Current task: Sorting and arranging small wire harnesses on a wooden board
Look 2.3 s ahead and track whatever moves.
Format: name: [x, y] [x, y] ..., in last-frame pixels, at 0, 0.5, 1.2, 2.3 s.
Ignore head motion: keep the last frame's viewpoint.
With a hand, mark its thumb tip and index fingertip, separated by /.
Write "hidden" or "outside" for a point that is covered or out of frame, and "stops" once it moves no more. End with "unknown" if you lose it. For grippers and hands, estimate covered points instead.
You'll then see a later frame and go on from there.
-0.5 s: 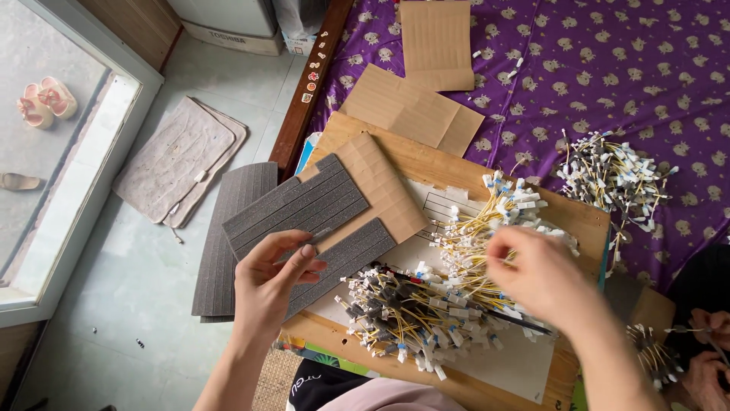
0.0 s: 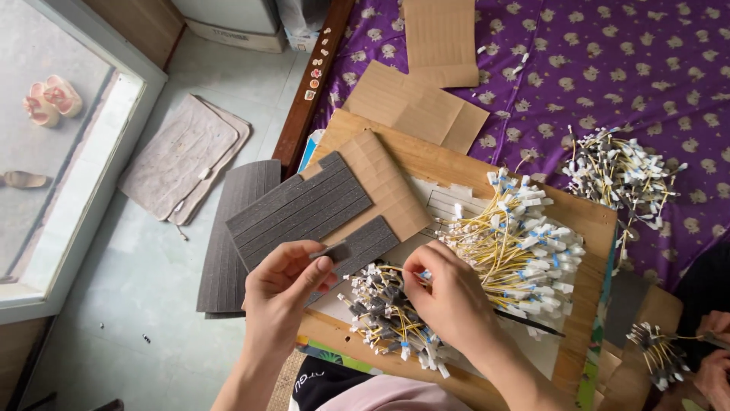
small gray foam strip: [331, 252] [399, 289] [409, 289] [410, 305]
yellow wire harness with white connectors: [424, 275] [423, 284] [413, 282] [407, 308]
left hand: [328, 264]/[325, 252] [400, 301]/[392, 294] [404, 280]/[395, 292] [375, 272]/[398, 262]
right hand: [411, 275]/[413, 281] [418, 285]/[416, 282] [416, 288]/[422, 297] [431, 312]/[427, 314]

